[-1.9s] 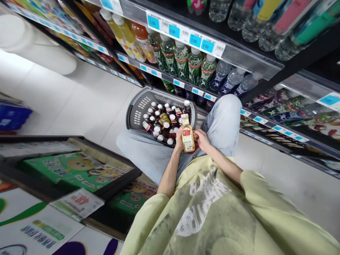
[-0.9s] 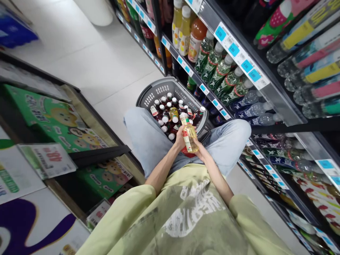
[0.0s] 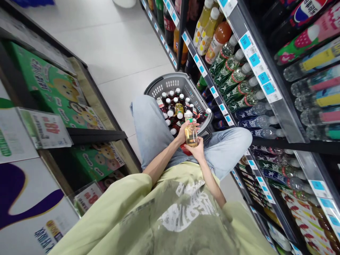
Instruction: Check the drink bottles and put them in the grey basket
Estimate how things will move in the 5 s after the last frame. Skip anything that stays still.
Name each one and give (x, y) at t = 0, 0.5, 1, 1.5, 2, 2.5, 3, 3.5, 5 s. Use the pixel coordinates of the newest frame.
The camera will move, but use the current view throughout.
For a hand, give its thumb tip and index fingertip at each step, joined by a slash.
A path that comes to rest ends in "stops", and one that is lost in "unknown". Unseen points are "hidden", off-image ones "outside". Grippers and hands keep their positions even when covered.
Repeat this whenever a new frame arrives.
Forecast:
left hand: (189, 117)/(196, 121) (190, 117)/(196, 123) (194, 120)/(195, 121) (189, 117)/(194, 121) (192, 118)/(193, 121) (193, 120)/(192, 123) (197, 124)/(196, 123) (195, 122)/(192, 124) (195, 125)/(193, 124)
right hand: (184, 145)/(195, 138) (185, 144)/(195, 138) (187, 142)/(194, 139) (193, 139)/(196, 139) (188, 141)/(199, 138) stops

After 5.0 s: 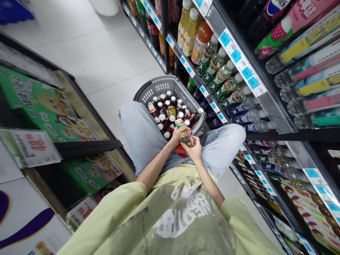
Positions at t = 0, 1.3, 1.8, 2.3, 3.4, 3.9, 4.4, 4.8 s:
yellow tea bottle with white cap: (185, 135) (184, 138) (185, 138) (185, 136) (184, 139) (185, 139) (186, 141) (189, 143)
right hand: (181, 143)/(190, 137) (182, 142)/(188, 137) (181, 143)/(190, 139) (181, 143)/(191, 140) (183, 143)/(192, 137) (190, 139)/(191, 137) (189, 140)/(189, 139) (195, 137)/(183, 144)

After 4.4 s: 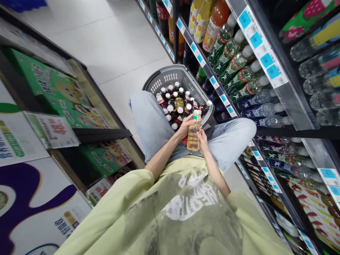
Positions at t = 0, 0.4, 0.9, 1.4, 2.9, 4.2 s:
yellow tea bottle with white cap: (194, 132) (197, 134) (208, 140) (212, 149) (190, 152) (167, 97)
left hand: (198, 122)/(199, 115) (198, 120)/(198, 116) (202, 131)/(206, 117) (207, 139)/(209, 121) (184, 131)/(179, 133) (171, 97)/(169, 94)
right hand: (197, 132)/(197, 131) (203, 129)/(190, 136) unknown

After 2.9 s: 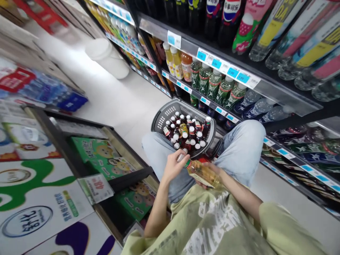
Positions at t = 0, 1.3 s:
yellow tea bottle with white cap: (203, 174) (170, 129)
left hand: (189, 156)/(186, 159) (173, 127)/(171, 125)
right hand: (197, 162)/(194, 179) (197, 152)/(195, 154)

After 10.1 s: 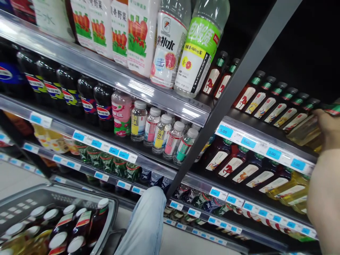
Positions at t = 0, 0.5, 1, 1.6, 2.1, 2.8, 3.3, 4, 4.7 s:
yellow tea bottle with white cap: (313, 126) (327, 136) outside outside outside outside outside outside (34, 244)

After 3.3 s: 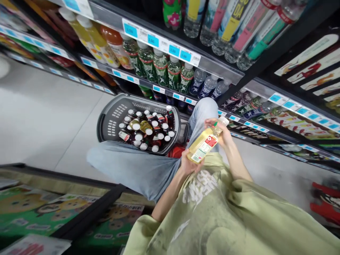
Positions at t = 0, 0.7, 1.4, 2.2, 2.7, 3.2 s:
yellow tea bottle with white cap: (205, 143) (172, 119) (139, 120) (141, 116) (144, 113) (149, 112)
left hand: (188, 148)/(205, 151) (176, 141)/(167, 136) (175, 142)/(174, 139) (179, 141)/(178, 140) (179, 143)/(179, 141) (180, 144)/(181, 142)
right hand: (214, 122)/(212, 123) (171, 116)/(177, 113) (144, 120)/(141, 119) (147, 119)/(142, 117) (155, 122)/(154, 116) (163, 122)/(162, 116)

